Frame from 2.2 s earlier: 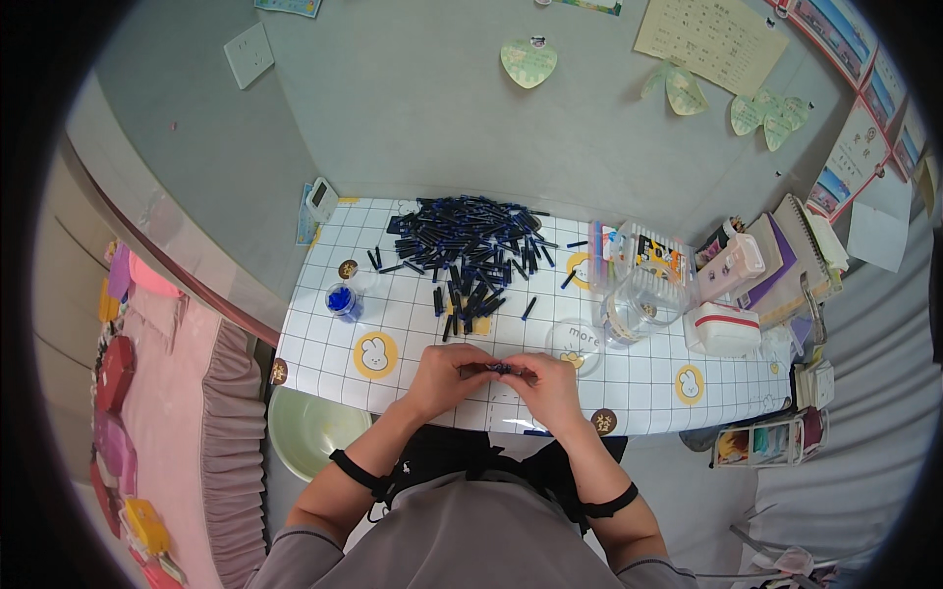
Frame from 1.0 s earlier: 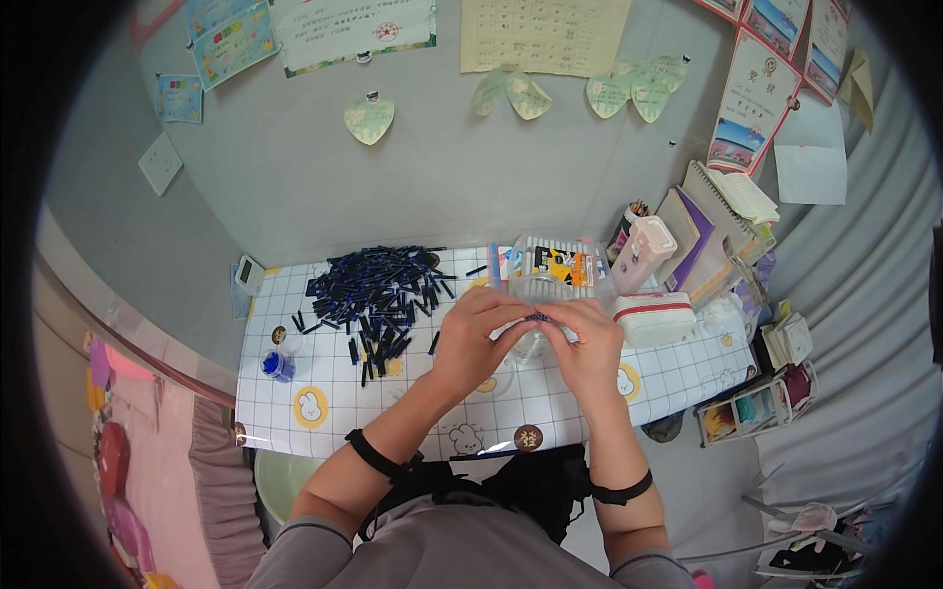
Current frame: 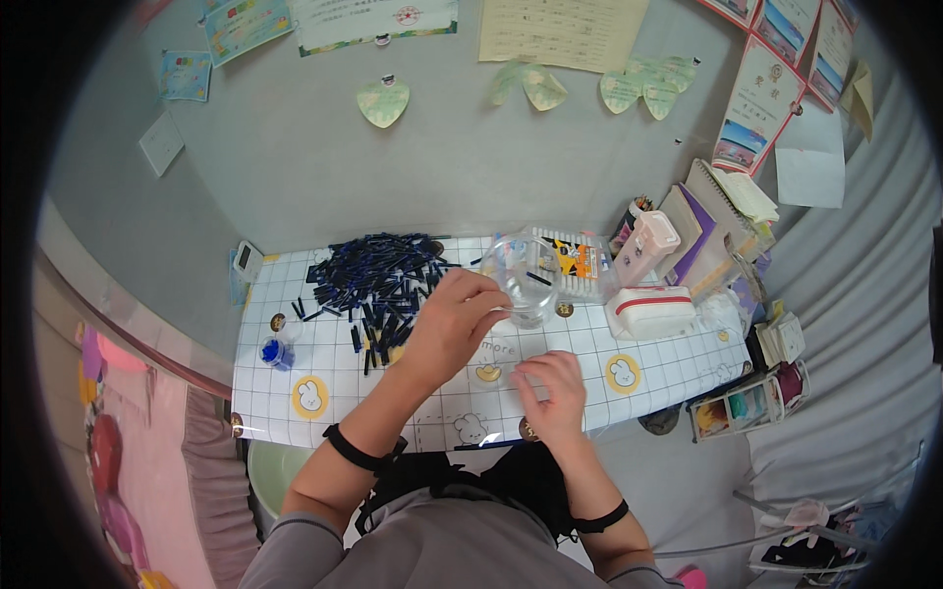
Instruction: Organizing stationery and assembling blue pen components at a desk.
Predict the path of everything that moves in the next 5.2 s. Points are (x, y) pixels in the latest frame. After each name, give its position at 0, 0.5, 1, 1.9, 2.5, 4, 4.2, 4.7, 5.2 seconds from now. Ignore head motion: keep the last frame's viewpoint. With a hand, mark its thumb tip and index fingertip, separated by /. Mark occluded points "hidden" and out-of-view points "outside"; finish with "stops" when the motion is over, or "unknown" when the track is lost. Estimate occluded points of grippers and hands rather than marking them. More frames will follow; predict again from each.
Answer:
clear plastic jar: (522, 278) (471, 318) (527, 318) stops
clear round lid: (495, 364) (549, 334) (568, 331) stops
small bunch of blue ink cartridges: (538, 278) (468, 329) hidden hidden hidden hidden hidden hidden hidden
loose heap of blue ink cartridges: (386, 320) (386, 320) (386, 320) (405, 308) (395, 317) stops
left hand: (502, 315)/(505, 301) (456, 349)/(460, 337) (507, 350)/(516, 327) (426, 364)/(390, 309) (411, 347)/(392, 304) (385, 383)/(387, 371) (379, 381)/(391, 370) (380, 388)/(382, 380) (376, 381)/(377, 373)
right hand: (519, 373)/(525, 363) (540, 360)/(540, 358) (499, 361)/(550, 314) (420, 300)/(461, 270) (408, 344)/(408, 308) (430, 379)/(428, 370) (424, 378)/(421, 370) (422, 378)/(419, 369) (411, 368)/(414, 357)

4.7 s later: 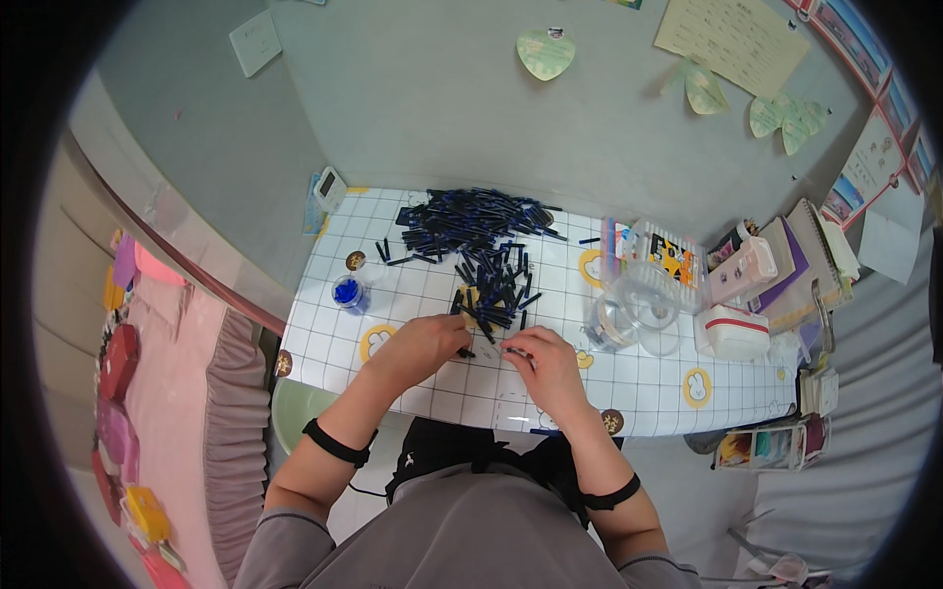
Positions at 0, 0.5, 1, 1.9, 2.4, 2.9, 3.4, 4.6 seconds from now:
small bunch of blue ink cartridges: (466, 352) (461, 338) (451, 340) (507, 358) (506, 360) (544, 352) (650, 301) hidden
left hand: (456, 351)/(460, 344) (454, 344)/(457, 336) (453, 344)/(453, 330) (499, 362)/(498, 351) (499, 365)/(500, 352) (533, 356)/(540, 343) (635, 306)/(646, 292) (467, 343)/(480, 305)
right hand: (507, 351)/(506, 340) (494, 337)/(500, 326) (492, 341)/(496, 332) (514, 363)/(518, 348) (512, 365)/(513, 349) (548, 358)/(552, 340) (655, 308)/(662, 292) (483, 356)/(493, 314)

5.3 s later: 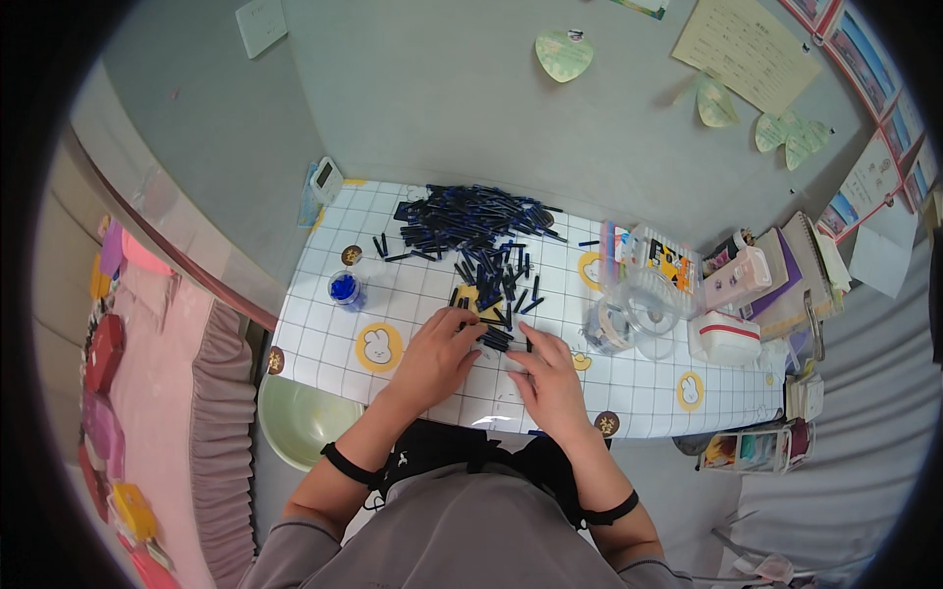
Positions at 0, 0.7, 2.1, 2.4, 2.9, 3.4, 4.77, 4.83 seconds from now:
small bunch of blue ink cartridges: (497, 339) (501, 339) (507, 342) (512, 335) (513, 345) (505, 355) (616, 333) (627, 321)
left hand: (473, 350)/(483, 325) (495, 346)/(497, 330) (506, 352)/(502, 342) (509, 345)/(506, 335) (510, 354)/(509, 342) (502, 359)/(503, 345) (624, 339)/(639, 322) (633, 328)/(647, 312)
right hand: (510, 373)/(507, 353) (522, 357)/(523, 344) (528, 351)/(534, 346) (521, 343)/(527, 333) (520, 350)/(521, 338) (513, 357)/(514, 344) (636, 341)/(644, 326) (646, 331)/(655, 317)

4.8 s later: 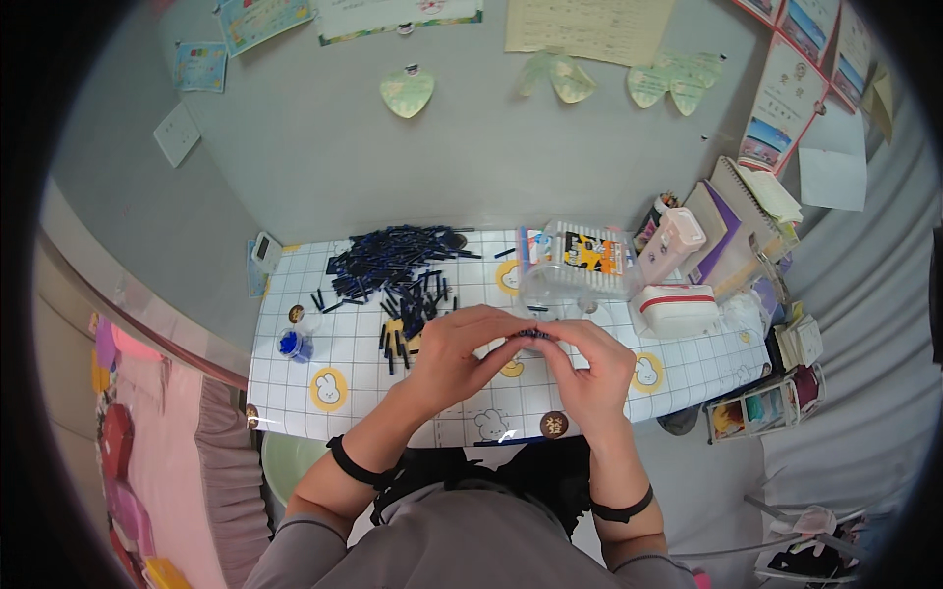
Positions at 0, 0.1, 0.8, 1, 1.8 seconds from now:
small bunch of blue ink cartridges: (530, 334) (540, 320) (541, 306) (535, 325) (535, 325)
left hand: (524, 339)/(531, 320) (533, 326)/(541, 307) (541, 312)/(546, 290) (507, 312)/(512, 286) (419, 370)/(402, 330)
right hand: (539, 338)/(541, 322) (549, 326)/(552, 310) (555, 317)/(561, 296) (538, 323)/(545, 300) (415, 344)/(415, 306)

